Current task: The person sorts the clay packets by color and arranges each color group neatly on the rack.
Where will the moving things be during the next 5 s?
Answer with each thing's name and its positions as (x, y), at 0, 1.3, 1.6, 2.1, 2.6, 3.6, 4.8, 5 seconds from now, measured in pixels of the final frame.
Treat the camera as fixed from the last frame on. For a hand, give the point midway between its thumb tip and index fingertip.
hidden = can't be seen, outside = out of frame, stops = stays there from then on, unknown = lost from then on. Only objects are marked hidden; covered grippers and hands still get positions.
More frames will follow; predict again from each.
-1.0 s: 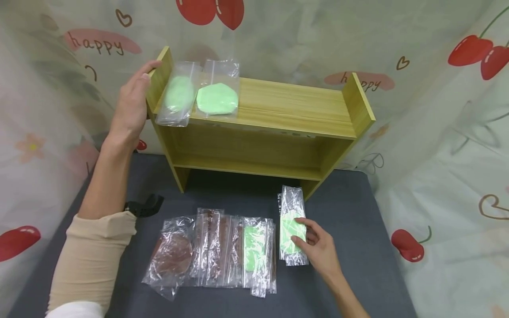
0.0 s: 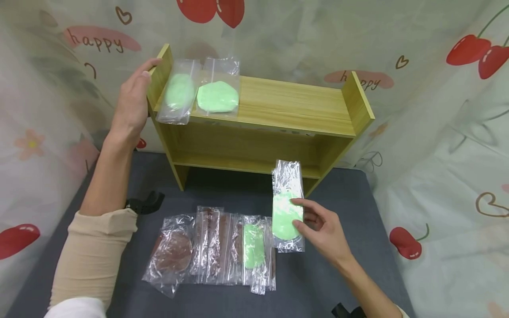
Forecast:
bagged oval green clay: (287, 212) (282, 170) (285, 152) (282, 128) (275, 106) (256, 98) stops
right hand: (292, 211) (290, 173) (294, 155) (288, 128) (281, 105) (262, 96) (264, 99) (270, 98)

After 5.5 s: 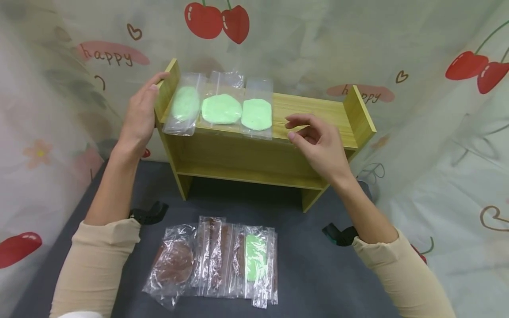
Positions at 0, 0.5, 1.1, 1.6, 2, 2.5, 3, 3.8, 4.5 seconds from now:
right hand: (288, 129) (292, 156) (290, 185) (286, 203) (282, 218) (278, 231) (273, 242) (262, 252) (256, 252)

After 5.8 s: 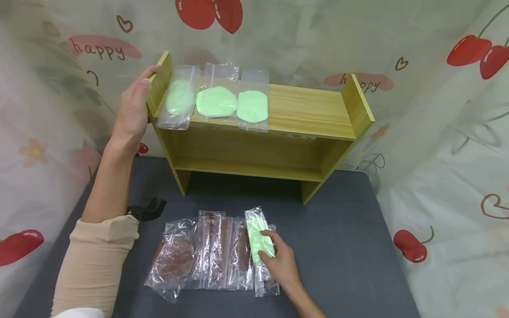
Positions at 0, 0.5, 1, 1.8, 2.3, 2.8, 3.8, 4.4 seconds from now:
bagged rectangular green clay: (260, 241) (268, 236) (277, 228) (294, 207) (302, 190) (309, 164) (301, 106) (296, 102)
right hand: (260, 238) (266, 233) (275, 225) (293, 209) (306, 193) (315, 168) (306, 106) (300, 103)

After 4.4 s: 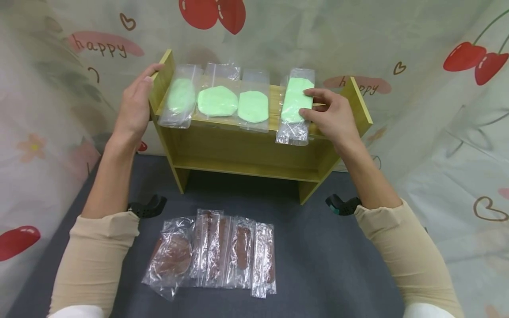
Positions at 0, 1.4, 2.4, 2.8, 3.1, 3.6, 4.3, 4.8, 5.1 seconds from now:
left hand: (160, 73) (160, 73) (153, 97) (154, 120) (152, 133) (155, 154) (153, 186) (158, 209) (160, 220)
right hand: (300, 104) (327, 90) (363, 92) (360, 101) stops

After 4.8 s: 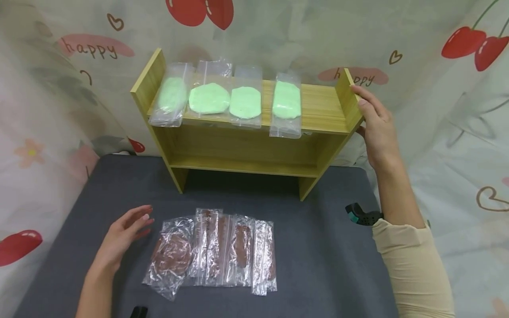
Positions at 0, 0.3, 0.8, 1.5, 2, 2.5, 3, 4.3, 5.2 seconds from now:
bagged round brown clay: (172, 254) (172, 254) (172, 254) (174, 254) (175, 255) (175, 254) (172, 243) (193, 196) (202, 166)
left hand: (155, 210) (158, 221) (162, 242) (172, 248) (171, 248) (172, 246) (168, 238) (179, 197) (193, 163)

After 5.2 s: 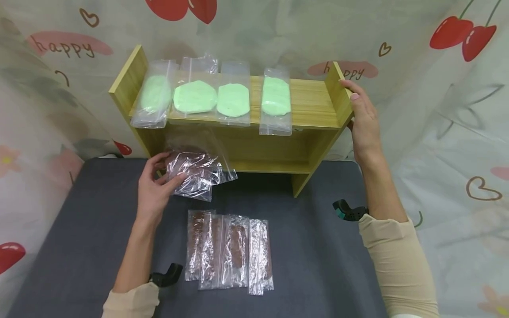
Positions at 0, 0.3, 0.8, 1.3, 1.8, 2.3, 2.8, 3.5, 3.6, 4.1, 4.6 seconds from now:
bagged round brown clay: (192, 168) (191, 160) (190, 157) (191, 154) (195, 152) stops
left hand: (181, 164) (181, 159) (178, 157) (181, 159) (185, 159) (181, 159) (173, 175) (184, 206) (185, 211) (192, 227) (198, 233)

